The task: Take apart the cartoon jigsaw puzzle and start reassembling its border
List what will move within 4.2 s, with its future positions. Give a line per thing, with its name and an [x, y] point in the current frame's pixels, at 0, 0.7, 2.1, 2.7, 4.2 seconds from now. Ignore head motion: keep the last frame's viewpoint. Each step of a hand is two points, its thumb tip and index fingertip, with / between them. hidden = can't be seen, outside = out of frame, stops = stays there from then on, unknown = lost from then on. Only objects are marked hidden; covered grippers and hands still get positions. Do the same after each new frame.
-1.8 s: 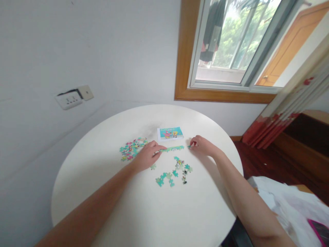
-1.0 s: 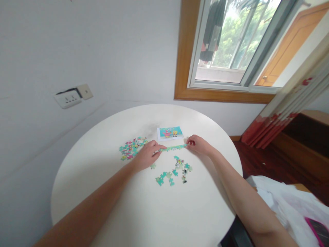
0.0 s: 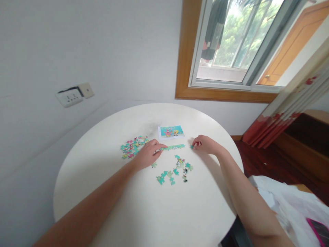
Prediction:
small teal jigsaw edge piece: [192, 147] [178, 156] stops
teal and green jigsaw edge piece: [165, 174] [165, 174] [165, 174] [165, 174] [172, 172]
teal jigsaw piece: [188, 165] [188, 165] [188, 166] [189, 159] [189, 159]
right hand: [196, 148]/[193, 147] [178, 158]/[178, 156] [192, 167]/[188, 166] [191, 157]/[188, 157] [176, 173]/[171, 172]

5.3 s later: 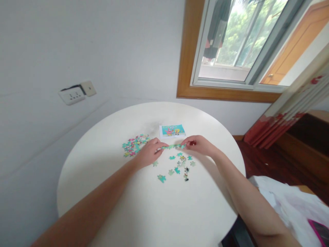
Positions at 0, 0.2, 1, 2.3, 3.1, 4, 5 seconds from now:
right hand: [186, 149]/[182, 147] [189, 141]/[189, 141] [189, 140]/[188, 142] [201, 144]/[197, 144] [197, 148]/[196, 148] [198, 145]/[194, 145] [197, 147]/[193, 145]

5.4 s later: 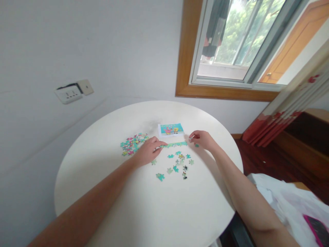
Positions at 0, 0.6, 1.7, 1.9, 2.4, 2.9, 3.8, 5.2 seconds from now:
left hand: [162, 148]/[167, 145] [162, 148]/[167, 145] [162, 148]/[167, 145] [162, 148]/[167, 145] [162, 148]/[167, 145] [162, 144]/[168, 140] [183, 150]/[187, 146] [183, 149]/[187, 146]

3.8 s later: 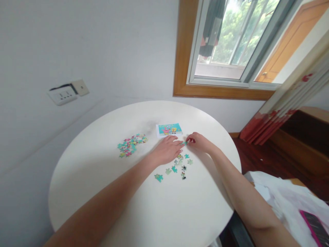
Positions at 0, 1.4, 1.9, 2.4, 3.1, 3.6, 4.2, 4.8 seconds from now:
left hand: [182, 150]/[186, 146] [181, 150]/[185, 146] [181, 150]/[186, 146] [181, 150]/[186, 146] [181, 150]/[186, 146] [181, 148]/[185, 146] [174, 138]/[176, 139] [158, 149]/[159, 145]

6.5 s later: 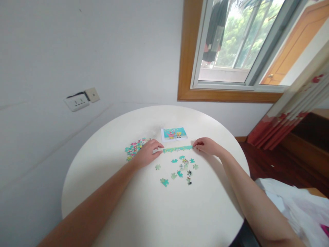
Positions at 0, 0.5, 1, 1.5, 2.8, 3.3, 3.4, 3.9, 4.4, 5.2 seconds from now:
small teal jigsaw edge piece: [182, 158] [182, 158] [183, 162] [185, 167] [185, 167] [185, 167] [185, 167] [185, 167] [182, 167] [175, 159]
black and green patterned jigsaw piece: [190, 173] [190, 173] [190, 173] [195, 183] stops
plain turquoise jigsaw piece: [180, 174] [180, 174] hidden hidden [178, 183] stops
left hand: [162, 151]/[164, 149] [166, 153]/[172, 148] [183, 183]/[193, 171] [184, 186]/[192, 186] [182, 178]/[185, 176] [174, 166]/[179, 165] [174, 165]/[178, 164] [172, 163]/[174, 164] [177, 168]/[180, 167] [172, 160]/[171, 163]
right hand: [198, 147]/[194, 148] [199, 147]/[193, 148] [199, 147]/[193, 147] [198, 148]/[193, 148] [195, 164]/[192, 161] [195, 162]/[193, 161] [195, 163]/[193, 161] [189, 169]/[185, 166] [189, 168]/[184, 169] [180, 154]/[176, 154]

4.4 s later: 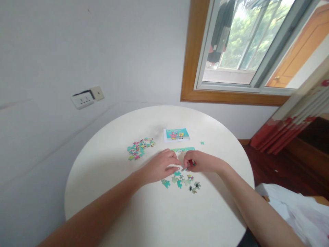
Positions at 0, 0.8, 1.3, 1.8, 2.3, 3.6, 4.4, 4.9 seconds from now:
small teal jigsaw edge piece: [184, 169] [177, 160] [163, 157] [170, 154] [178, 156] [197, 149] [196, 148] [197, 151]
left hand: [179, 169]/[181, 168] [174, 161]/[172, 164] [160, 155]/[158, 159] [167, 153]/[166, 156] [173, 155]/[173, 159] [169, 154]/[171, 153] stops
right hand: [191, 170]/[186, 170] [182, 156]/[178, 155] [180, 156]/[174, 157] [179, 152]/[176, 155] [181, 151]/[182, 157] [196, 143]/[195, 145] [199, 147]/[198, 148] [198, 147]/[198, 149]

